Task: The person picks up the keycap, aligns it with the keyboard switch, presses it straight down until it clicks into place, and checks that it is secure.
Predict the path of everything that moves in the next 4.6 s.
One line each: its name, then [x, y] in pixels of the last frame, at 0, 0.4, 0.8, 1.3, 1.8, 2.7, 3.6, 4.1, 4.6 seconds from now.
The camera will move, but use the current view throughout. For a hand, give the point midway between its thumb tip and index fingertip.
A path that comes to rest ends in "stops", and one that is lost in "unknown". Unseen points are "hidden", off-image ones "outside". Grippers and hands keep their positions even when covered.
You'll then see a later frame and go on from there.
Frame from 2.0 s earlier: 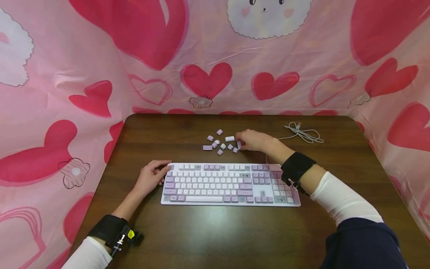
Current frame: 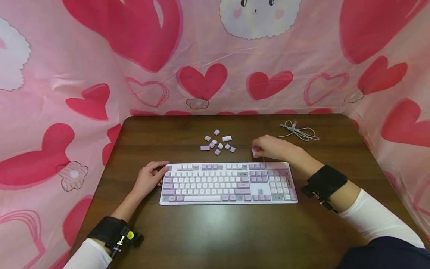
long purple keycap: [254, 152] [270, 160] [287, 173] [291, 180] stops
right hand: [255, 155] [272, 163] [289, 176] [292, 183] [292, 183] [289, 184] [288, 184] [290, 184] [288, 180]

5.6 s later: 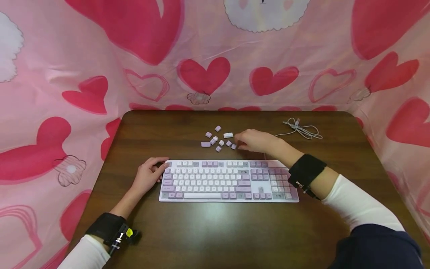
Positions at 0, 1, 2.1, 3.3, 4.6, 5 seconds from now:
small purple keycap: [234, 146] [233, 146] [242, 150] [292, 168] stops
right hand: [239, 148] [235, 148] [242, 151] [295, 171] stops

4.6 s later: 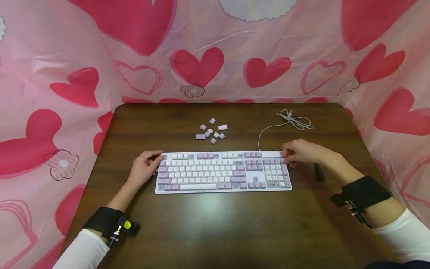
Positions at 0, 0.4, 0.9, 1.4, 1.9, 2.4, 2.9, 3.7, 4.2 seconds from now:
right hand: [286, 163] [285, 163] [284, 162] [283, 163] [282, 163] [283, 163] [283, 163] [281, 161] [256, 140]

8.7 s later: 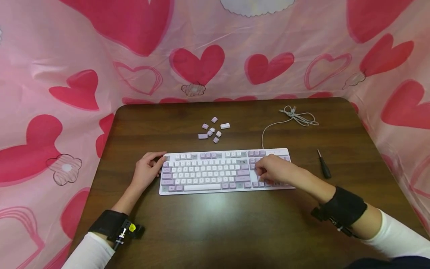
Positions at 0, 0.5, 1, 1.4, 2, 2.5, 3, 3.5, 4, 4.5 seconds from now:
right hand: [261, 180] [261, 179] [261, 180] [261, 181] [260, 181] [253, 162] [233, 130] [225, 127] [226, 128] [230, 128]

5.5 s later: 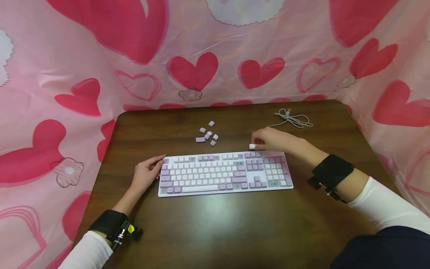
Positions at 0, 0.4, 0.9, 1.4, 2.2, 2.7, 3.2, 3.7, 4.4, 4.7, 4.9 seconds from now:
wide white keycap: [253, 146] [265, 162] [272, 180] [272, 182] [272, 182] hidden hidden hidden hidden [274, 182] [274, 182]
right hand: [255, 148] [267, 165] [274, 183] [276, 185] [273, 183] [272, 182] [273, 182] [274, 181] [273, 183] [269, 172] [267, 162]

